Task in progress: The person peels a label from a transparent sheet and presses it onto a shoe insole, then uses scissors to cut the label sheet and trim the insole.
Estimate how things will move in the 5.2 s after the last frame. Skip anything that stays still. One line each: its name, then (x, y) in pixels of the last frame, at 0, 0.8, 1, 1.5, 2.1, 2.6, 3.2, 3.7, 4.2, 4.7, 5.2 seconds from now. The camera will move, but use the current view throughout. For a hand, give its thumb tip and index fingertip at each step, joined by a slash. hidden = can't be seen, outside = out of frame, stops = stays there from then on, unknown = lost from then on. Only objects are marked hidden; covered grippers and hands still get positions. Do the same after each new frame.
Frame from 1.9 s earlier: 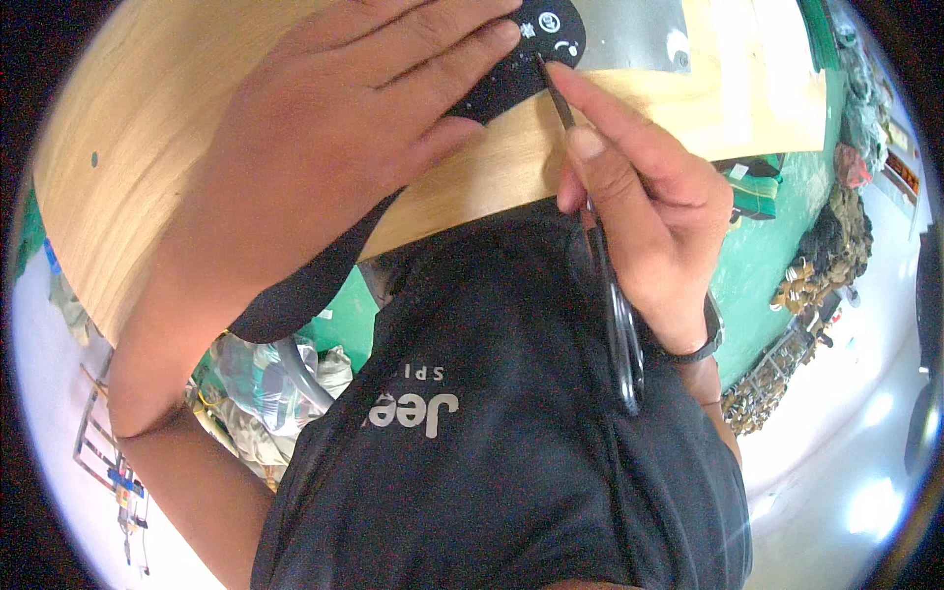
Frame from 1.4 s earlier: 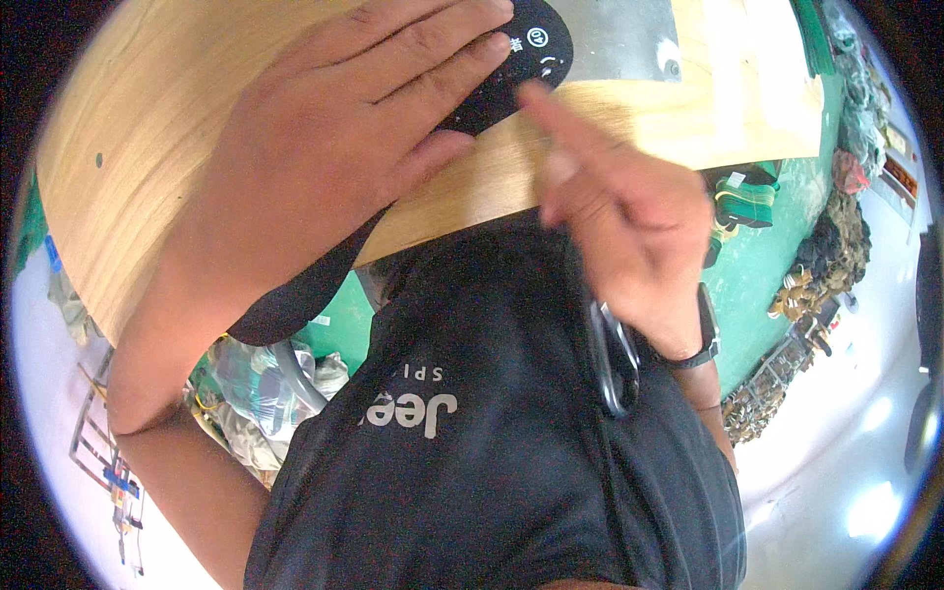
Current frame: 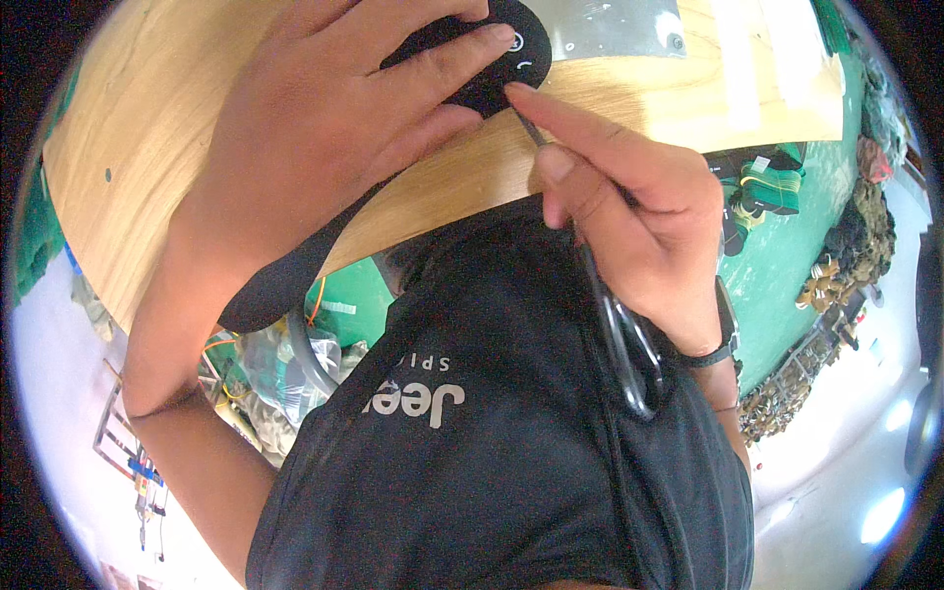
black-handled metal scissors: (586, 258) (608, 240) (596, 251) (600, 249) (603, 246) (590, 270) (592, 263) (591, 259) (587, 263) (606, 245) (594, 262)
left hand: (453, 109)/(505, 31) (436, 103)/(499, 38) (441, 109)/(506, 39) (427, 109)/(500, 40) (465, 124)/(520, 45) (459, 115)/(519, 36) (456, 130)/(507, 47) (470, 124)/(513, 46) stops
right hand: (561, 157)/(528, 98) (593, 140)/(563, 77) (584, 153)/(550, 92) (586, 150)/(551, 85) (596, 141)/(565, 77) (575, 165)/(537, 102) (576, 163)/(537, 99) (575, 161)/(536, 97) (568, 166)/(527, 103) (586, 153)/(553, 88) (572, 155)/(537, 93)

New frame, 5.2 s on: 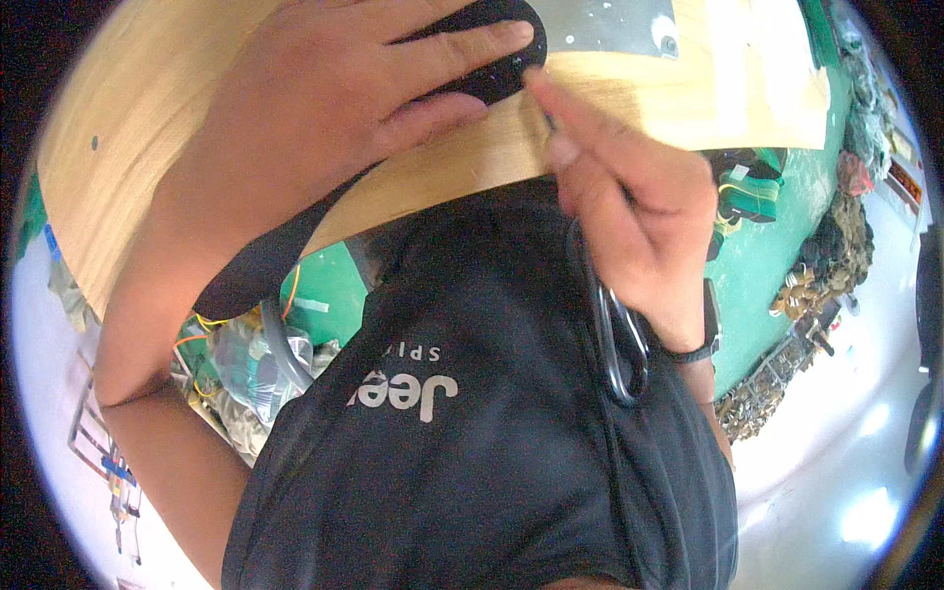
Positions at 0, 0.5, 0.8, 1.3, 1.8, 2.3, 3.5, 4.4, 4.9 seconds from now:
left hand: (473, 109)/(520, 31) (466, 101)/(516, 26) (472, 103)/(519, 28) (459, 108)/(501, 33) (462, 105)/(514, 30) (466, 91)/(509, 22) (466, 102)/(500, 32) (488, 97)/(520, 20) (468, 107)/(507, 30)

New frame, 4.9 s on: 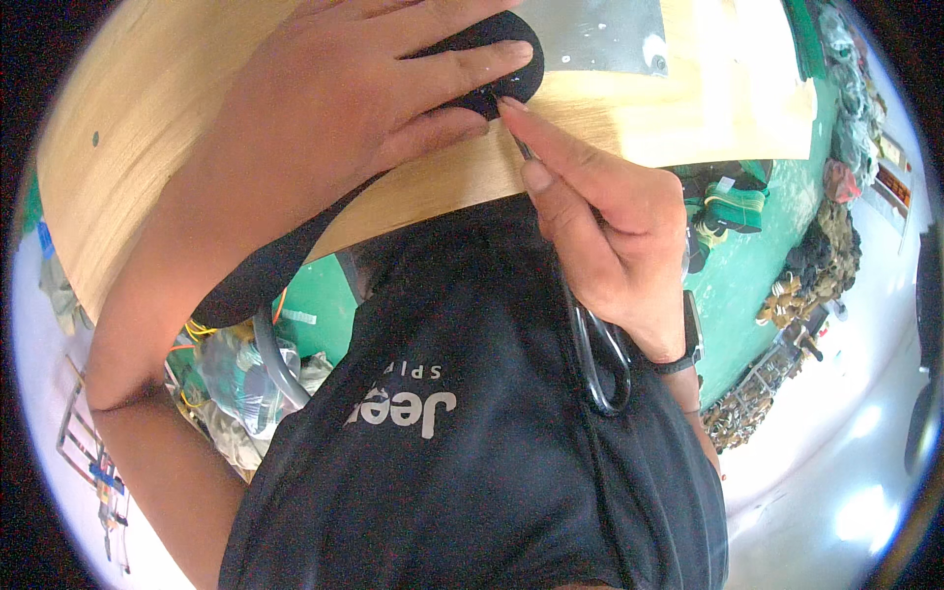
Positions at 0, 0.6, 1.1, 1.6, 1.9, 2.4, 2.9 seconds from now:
black-handled metal scissors: (562, 265) (575, 255) (568, 254) (580, 240) (584, 240) (568, 246) (557, 255)
black shoe insole: (308, 233) (308, 229) (308, 231) (309, 227) (310, 228) (321, 206) (332, 195)
left hand: (461, 118)/(500, 43) (476, 117)/(513, 36) (464, 122)/(494, 43) (471, 124)/(500, 45) (479, 122)/(512, 43) (422, 105)/(498, 38) (421, 111)/(492, 48)
right hand: (545, 164)/(514, 102) (565, 148)/(542, 88) (557, 152)/(530, 89) (561, 152)/(535, 88) (562, 152)/(534, 95) (553, 140)/(531, 82) (544, 143)/(524, 79)

